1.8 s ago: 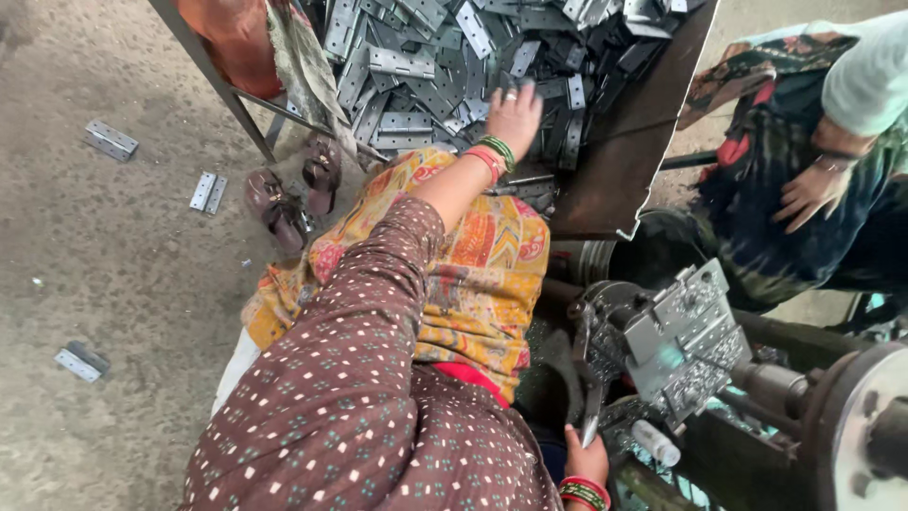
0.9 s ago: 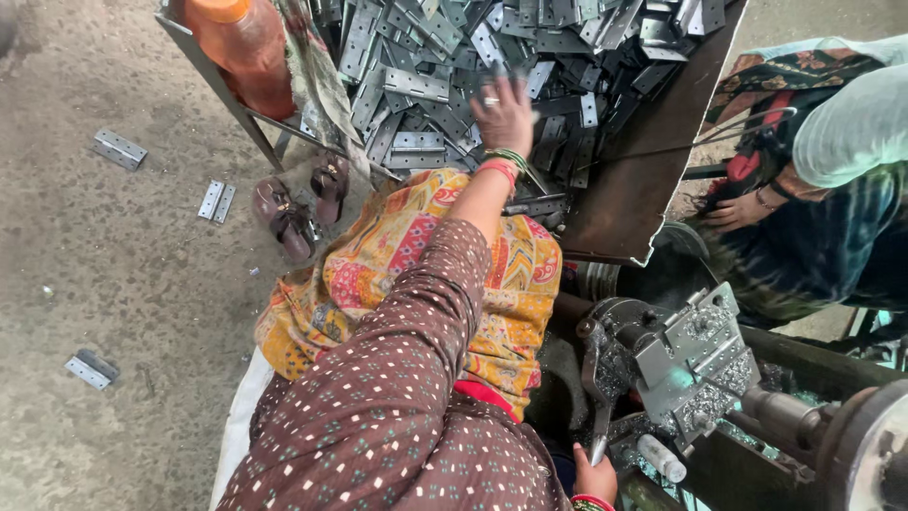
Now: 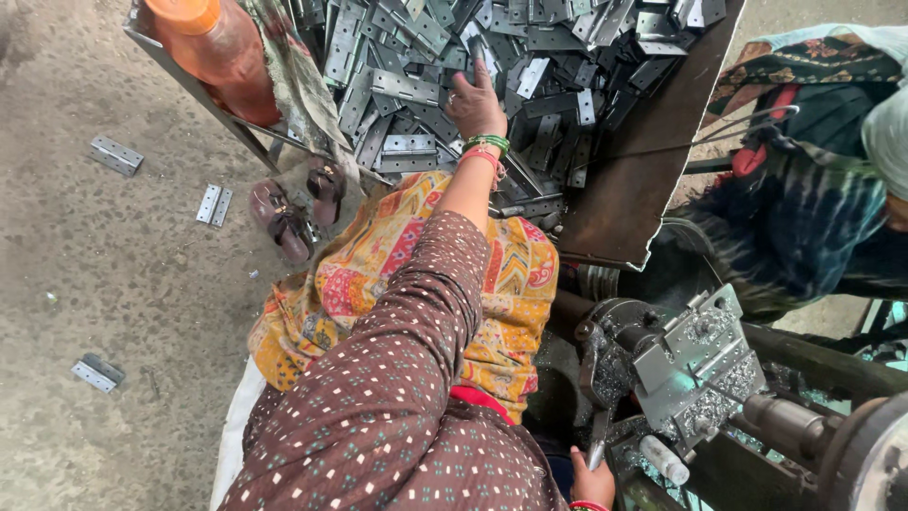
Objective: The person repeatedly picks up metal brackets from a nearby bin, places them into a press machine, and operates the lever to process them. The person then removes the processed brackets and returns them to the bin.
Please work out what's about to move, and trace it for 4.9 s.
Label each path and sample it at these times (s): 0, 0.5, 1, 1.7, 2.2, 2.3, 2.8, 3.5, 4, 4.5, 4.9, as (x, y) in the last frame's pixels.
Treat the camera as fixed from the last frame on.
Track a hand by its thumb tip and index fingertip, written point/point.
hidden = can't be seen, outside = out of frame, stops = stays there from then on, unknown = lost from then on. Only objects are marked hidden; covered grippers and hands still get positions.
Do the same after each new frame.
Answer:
metal press lever: (602, 414) (596, 407) (601, 414) (613, 405) (612, 406) (613, 405) (601, 405) (612, 416) (602, 433) (564, 410) (584, 416)
bunch of steel hinge brackets: hidden hidden hidden hidden hidden hidden (502, 87) (723, 374) (680, 402) (696, 393) (703, 379)
left hand: (488, 96)/(471, 55) (469, 94)/(453, 69) (494, 101)/(496, 71) (511, 110)/(498, 62) (496, 109)/(499, 101) (497, 108)/(499, 100) (513, 105)/(511, 99) (677, 394)/(710, 389) (648, 429)/(660, 398) (663, 403)/(671, 385) (670, 391)/(668, 378)
right hand: (574, 439)/(575, 452) (569, 433)/(572, 445) (571, 436)/(576, 449) (586, 430)/(587, 444) (599, 433)/(595, 444) (601, 432)/(594, 439) (582, 436)/(584, 439) (593, 447)/(603, 453) (584, 453)/(591, 458) (546, 430)/(551, 435) (560, 440)/(566, 448)

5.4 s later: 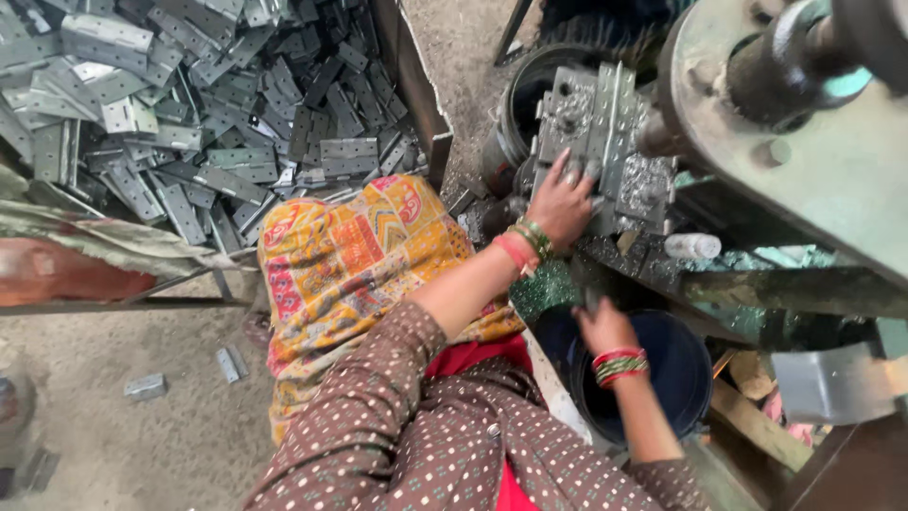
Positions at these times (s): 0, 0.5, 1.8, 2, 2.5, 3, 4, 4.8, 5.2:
metal press lever: (582, 280) (565, 285) (589, 289) (590, 291) (593, 297) (555, 284) (575, 283) (565, 280) (572, 278)
bunch of steel hinge brackets: (600, 153) (597, 146) (618, 205) (576, 177) (604, 205) (596, 180) (605, 150) (608, 127) (597, 115)
left hand: (582, 205)/(580, 193) (584, 191)/(581, 181) (616, 230)/(620, 221) (586, 216)/(585, 201) (598, 239)/(585, 208) (580, 217)/(574, 197) (582, 197)/(579, 183) (594, 181)/(586, 165) (550, 181)/(552, 169)
right hand: (574, 308)/(593, 311) (560, 308)/(577, 311) (615, 290)/(627, 287) (616, 292)/(627, 288) (616, 293)/(625, 290) (550, 306)/(569, 311) (573, 312)/(590, 315) (562, 306)/(576, 308) (562, 301)/(581, 298)

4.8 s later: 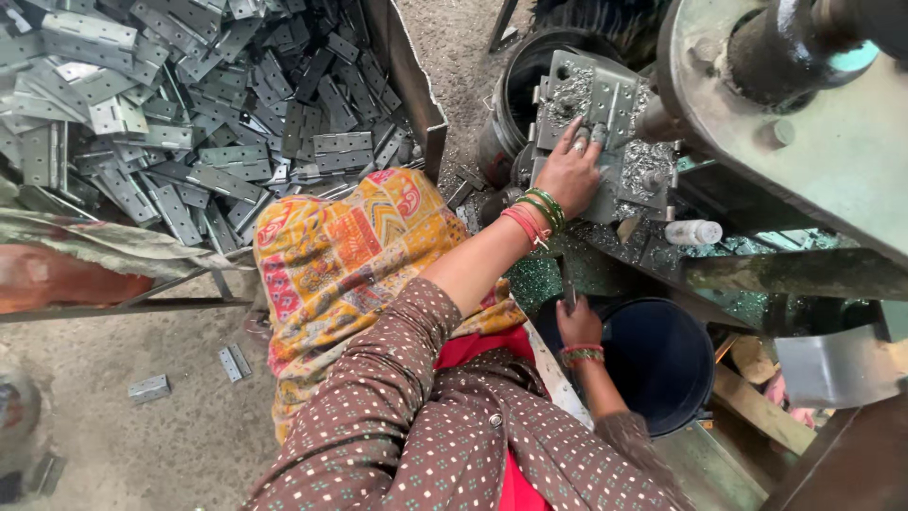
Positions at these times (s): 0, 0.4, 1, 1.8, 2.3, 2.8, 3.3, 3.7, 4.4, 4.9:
metal press lever: (565, 273) (572, 270) (579, 244) (573, 247) (575, 265) (571, 273) (558, 273) (567, 272) (562, 269) (560, 271)
bunch of steel hinge brackets: hidden hidden (355, 110) (346, 107) (544, 169) (583, 177) (587, 161) (588, 165) (589, 144) (590, 140)
left hand: (593, 172)/(585, 155) (547, 172)/(549, 160) (359, 117)/(360, 114) (337, 108)/(322, 96) (536, 191)/(534, 154) (585, 209)/(573, 179) (576, 213)/(572, 186) (573, 207)/(571, 198) (570, 194)/(565, 190) (567, 198)/(567, 192)
right hand: (561, 298)/(576, 300) (561, 293)/(580, 290) (580, 286)/(596, 291) (573, 284)/(591, 285) (567, 292)/(587, 292) (564, 297)/(586, 298) (551, 295)/(565, 297) (560, 296)/(580, 298) (551, 295)/(568, 295) (553, 290)/(565, 292)

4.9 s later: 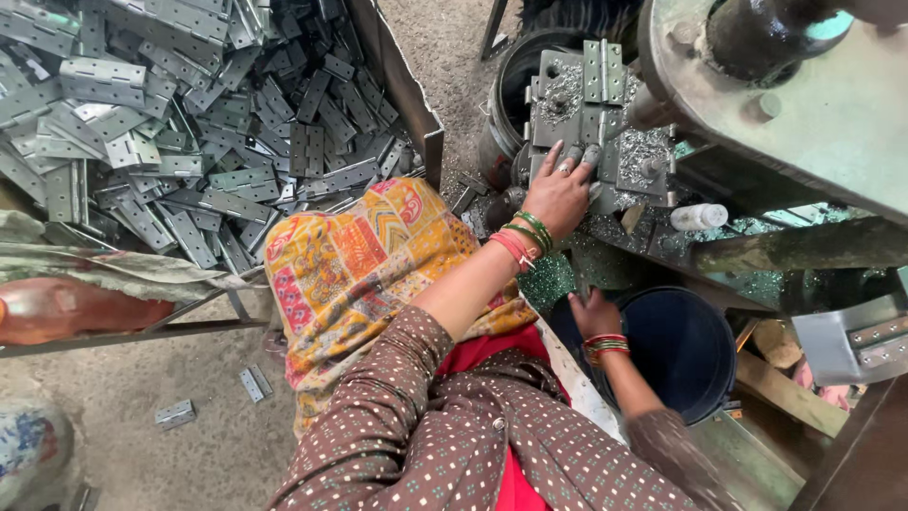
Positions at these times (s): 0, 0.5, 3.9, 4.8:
left hand: (582, 197)/(580, 191) (582, 188)/(583, 181) (583, 222)/(578, 220) (591, 215)/(587, 195)
right hand: (572, 291)/(585, 293) (581, 301)/(600, 306) unknown

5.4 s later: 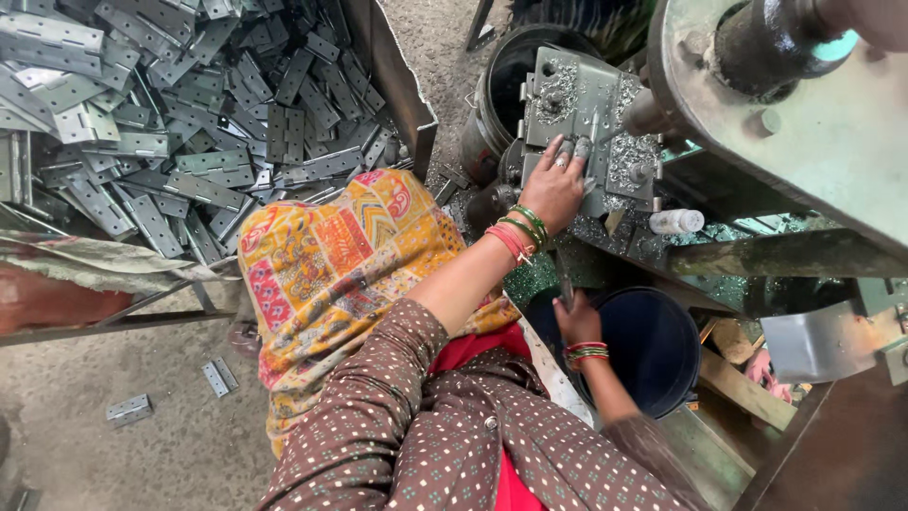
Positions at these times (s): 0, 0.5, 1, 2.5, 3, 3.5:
metal press lever: (562, 274) (583, 263) (560, 263) (566, 242) (562, 249) (571, 268)
bunch of steel hinge brackets: (590, 150) (595, 134) (593, 106) (584, 107) stops
bunch of steel hinge brackets: hidden hidden hidden (289, 123) (332, 141) (568, 177)
left hand: (575, 182)/(572, 167) (581, 187)/(577, 163) (576, 175)/(574, 155) (307, 119)/(295, 113) (340, 152)/(322, 140) (556, 229)/(571, 192)

